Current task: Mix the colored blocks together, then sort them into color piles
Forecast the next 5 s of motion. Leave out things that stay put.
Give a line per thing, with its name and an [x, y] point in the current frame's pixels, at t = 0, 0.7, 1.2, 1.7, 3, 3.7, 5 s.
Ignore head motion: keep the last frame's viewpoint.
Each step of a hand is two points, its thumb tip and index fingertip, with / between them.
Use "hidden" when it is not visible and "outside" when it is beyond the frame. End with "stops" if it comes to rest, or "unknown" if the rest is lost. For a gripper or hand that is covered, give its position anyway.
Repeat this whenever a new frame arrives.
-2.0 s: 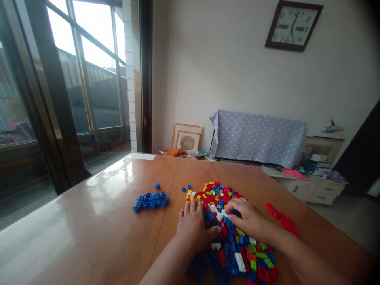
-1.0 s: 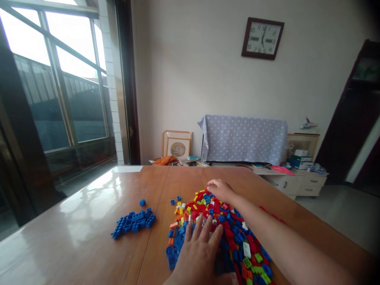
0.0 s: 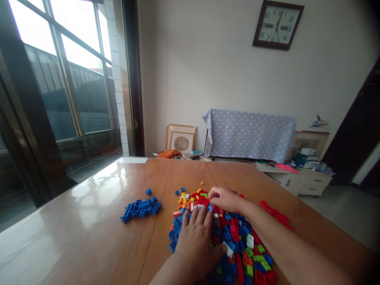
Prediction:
small red block: hidden hidden hidden [243, 213] [272, 205] [272, 205] hidden
left hand: [228, 249]/[214, 212] [213, 233]/[205, 209] [201, 225]/[200, 207] [221, 235]/[225, 217] [216, 232]/[220, 218] stops
right hand: [213, 201]/[210, 200] [229, 228]/[218, 222] [251, 217]/[242, 208] [243, 217]/[244, 215] [275, 203]/[271, 202] [276, 209]/[269, 207] [268, 201]/[264, 197]

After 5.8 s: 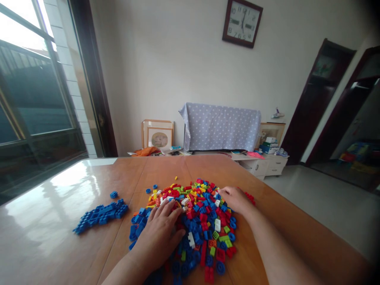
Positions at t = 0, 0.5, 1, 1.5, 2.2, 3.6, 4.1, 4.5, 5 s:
pile of mixed colored blocks: [189, 226] [190, 229] [188, 230] [189, 229] [189, 227] [179, 226] [173, 227] [176, 228] [186, 232]
left hand: [181, 230]/[184, 209] [181, 229]/[182, 207] [176, 224]/[179, 216] [174, 218]/[177, 218] [185, 230]/[188, 224] [198, 248]/[191, 219] [197, 244]/[194, 218] [197, 243]/[191, 219] [185, 233]/[179, 212]
right hand: [220, 191]/[221, 196] [199, 201]/[197, 197] [206, 205]/[203, 203] [219, 192]/[216, 190] [216, 184]/[211, 184] unknown

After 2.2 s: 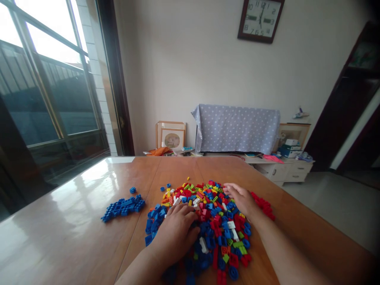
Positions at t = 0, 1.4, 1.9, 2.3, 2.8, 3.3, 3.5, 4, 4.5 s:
pile of mixed colored blocks: [202, 226] [194, 224] [188, 224] [191, 225] [201, 231] [213, 230] [215, 229] [207, 225] [208, 216]
left hand: [198, 229]/[201, 223] [211, 248]/[203, 219] [210, 244]/[207, 218] [210, 244]/[203, 219] [198, 232]/[192, 211] [191, 212]/[190, 201] [183, 191]/[180, 191] [164, 175]/[163, 184] [188, 173]/[183, 184]

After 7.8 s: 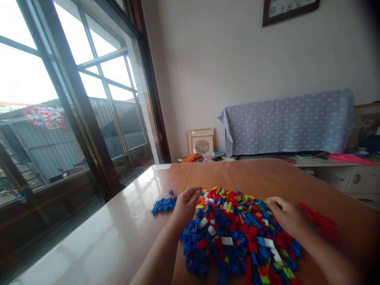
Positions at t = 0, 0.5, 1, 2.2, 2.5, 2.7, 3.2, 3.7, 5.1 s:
left hand: [202, 191]/[204, 191] outside/[190, 214] [215, 275]/[206, 209] [249, 187]/[246, 192] [225, 179]/[225, 182] [211, 187]/[210, 189] [205, 200]/[206, 197] [181, 189]/[185, 192] [212, 222]/[216, 217]
right hand: [268, 201]/[266, 202] [268, 202]/[265, 202] [267, 202]/[263, 204] [271, 199]/[266, 203] [271, 200]/[266, 203] [269, 200]/[264, 204] [265, 204]/[262, 205] [264, 206]/[262, 206] [256, 208]/[253, 209]

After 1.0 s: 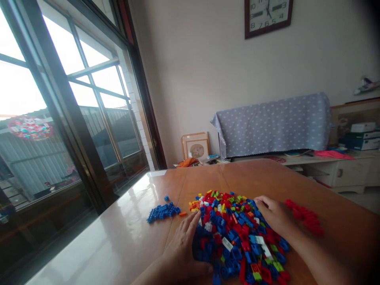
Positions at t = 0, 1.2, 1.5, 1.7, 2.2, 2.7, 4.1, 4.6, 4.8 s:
left hand: [211, 277]/[200, 213] [239, 189]/[237, 193] [216, 182]/[217, 185] [204, 191]/[203, 193] [199, 204]/[200, 202] [176, 195]/[180, 198] [207, 225]/[210, 220] unknown
right hand: [256, 201]/[254, 203] [259, 199]/[256, 203] [260, 199]/[256, 203] [258, 200]/[255, 203] [255, 203]/[253, 205] [255, 205]/[254, 205] [247, 208]/[245, 209] [249, 207]/[248, 208] [250, 208]/[249, 208]

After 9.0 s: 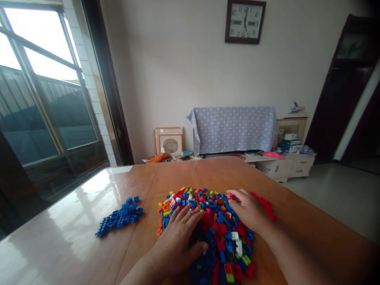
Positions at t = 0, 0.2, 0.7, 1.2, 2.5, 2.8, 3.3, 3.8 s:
small red block: [230, 196] [249, 200] hidden hidden hidden hidden hidden hidden
left hand: [206, 248]/[206, 214] [205, 246]/[206, 217] [206, 246]/[204, 216] [207, 245]/[203, 216] [198, 231]/[199, 211] [196, 229]/[198, 211] [195, 228]/[198, 211] [198, 243]/[200, 217]
right hand: [232, 200]/[227, 193] [249, 202]/[247, 202] unknown

